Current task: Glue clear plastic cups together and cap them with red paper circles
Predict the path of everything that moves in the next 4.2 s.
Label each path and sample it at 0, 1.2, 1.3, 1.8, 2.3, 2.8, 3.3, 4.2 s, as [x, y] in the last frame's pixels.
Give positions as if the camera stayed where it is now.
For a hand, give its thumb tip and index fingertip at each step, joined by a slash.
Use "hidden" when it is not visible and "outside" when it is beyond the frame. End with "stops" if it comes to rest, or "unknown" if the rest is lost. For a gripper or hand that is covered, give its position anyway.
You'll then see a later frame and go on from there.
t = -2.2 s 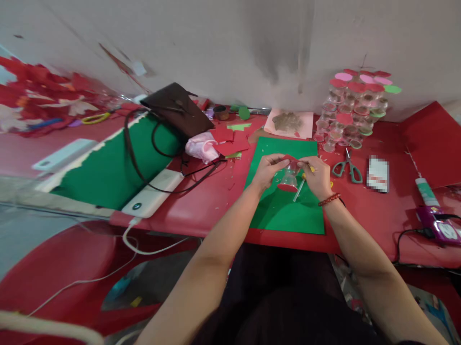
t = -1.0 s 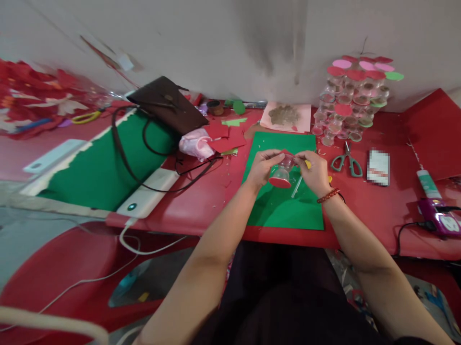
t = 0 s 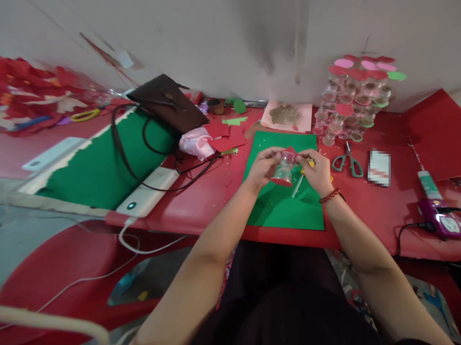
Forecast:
clear plastic cup assembly with red paper caps: [285, 167] [287, 165] [290, 162] [285, 161] [288, 157] [288, 152] [282, 145] [288, 150]
left hand: [285, 151]/[283, 151] [281, 149]/[279, 150] [281, 148]/[285, 150] [286, 150]/[294, 157] [282, 149]/[286, 151] [296, 161]/[292, 140] [287, 152]/[285, 142] [287, 154]/[287, 139]
right hand: [296, 156]/[295, 158] [299, 155]/[297, 155] [304, 152]/[300, 154] [301, 151]/[299, 154] [303, 150]/[302, 154] [305, 147]/[303, 150] [301, 151]/[303, 149] [306, 150]/[303, 149]

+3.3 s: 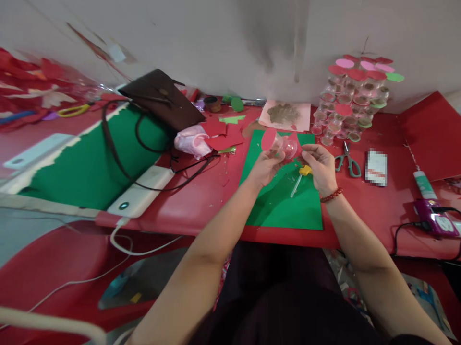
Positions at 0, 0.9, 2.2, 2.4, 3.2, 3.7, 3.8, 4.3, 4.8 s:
clear plastic cup assembly with red paper caps: [281, 145] [287, 150] [288, 162] [288, 162] [283, 158] stops
left hand: [286, 152]/[283, 142] [286, 153]/[286, 138] [292, 172]/[295, 157] [290, 173]/[293, 157] [290, 164]/[286, 150] [289, 166]/[286, 152] [288, 167]/[286, 153] [289, 166]/[286, 158] [290, 168]/[286, 162]
right hand: [300, 150]/[302, 149] [306, 149]/[302, 149] [298, 153]/[299, 155] [298, 151]/[299, 155] [285, 162]/[290, 157] [289, 160]/[289, 167] [289, 160]/[291, 166] [293, 157]/[290, 164] [295, 163]/[290, 167]

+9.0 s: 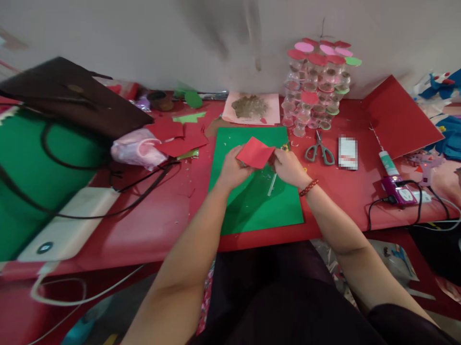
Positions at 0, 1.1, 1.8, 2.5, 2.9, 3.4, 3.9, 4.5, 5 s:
left hand: [266, 167]/[257, 152] [262, 165]/[257, 153] [262, 176]/[264, 159] [261, 171]/[263, 151] [263, 176]/[262, 166] [262, 164]/[255, 149] [267, 171]/[259, 156] [264, 170]/[262, 162] [260, 167]/[259, 160]
right hand: [274, 160]/[267, 164] [263, 152]/[269, 156] [264, 165]/[264, 168] [266, 154]/[264, 162] [267, 151]/[267, 160] [271, 146]/[272, 155] [273, 163]/[270, 162] [271, 166]/[270, 162] [257, 162]/[266, 170]

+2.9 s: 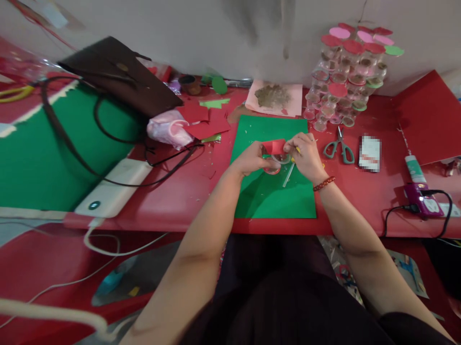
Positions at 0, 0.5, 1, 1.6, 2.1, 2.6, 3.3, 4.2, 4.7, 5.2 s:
clear plastic cup assembly with red paper caps: [274, 156] [270, 145] [276, 150] [277, 152] [275, 147] [267, 140] [272, 144] stops
left hand: [281, 167]/[280, 157] [281, 155]/[276, 140] [285, 163]/[279, 147] [281, 162]/[280, 153] [277, 158]/[278, 151] [279, 147]/[273, 136] [283, 154]/[274, 137] [286, 151]/[277, 138] [282, 151]/[273, 134] [281, 149]/[278, 135]
right hand: [287, 143]/[286, 152] [292, 138]/[291, 147] [291, 155]/[288, 154] [289, 158]/[288, 154] [276, 153]/[284, 161] [293, 139]/[293, 139] [278, 148]/[279, 153] [286, 141]/[284, 146] [304, 130]/[298, 140] [296, 134]/[297, 144]

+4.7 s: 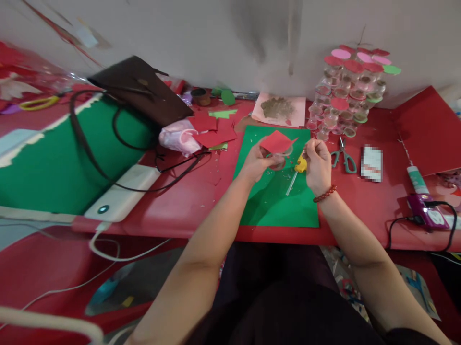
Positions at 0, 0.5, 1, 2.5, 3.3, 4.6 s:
clear plastic cup assembly with red paper caps: [277, 150] [277, 150] [281, 157] [282, 153] [282, 150] [282, 160]
left hand: [286, 160]/[278, 144] [286, 158]/[282, 144] [287, 167]/[282, 152] [285, 161]/[281, 151] [290, 155]/[281, 146] [285, 163]/[278, 137]
right hand: [308, 140]/[302, 150] [300, 144]/[301, 153] [293, 158]/[295, 161] [292, 151]/[290, 150] [301, 141]/[298, 148] [287, 159]/[282, 162]

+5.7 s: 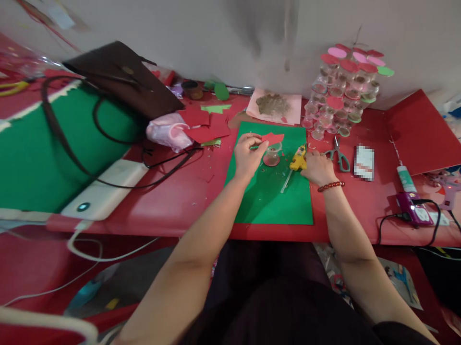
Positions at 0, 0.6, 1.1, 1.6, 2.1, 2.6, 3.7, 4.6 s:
yellow hot glue gun: [299, 160] [314, 139] [308, 150] [297, 157] [296, 158] [297, 158] [299, 159] [303, 159]
right hand: [303, 171]/[303, 160] [308, 148]/[311, 144] [296, 158]/[298, 165] [283, 166]/[294, 174] [283, 165]/[294, 172] [283, 166]/[295, 172] [288, 169]/[297, 172] [290, 168]/[296, 171]

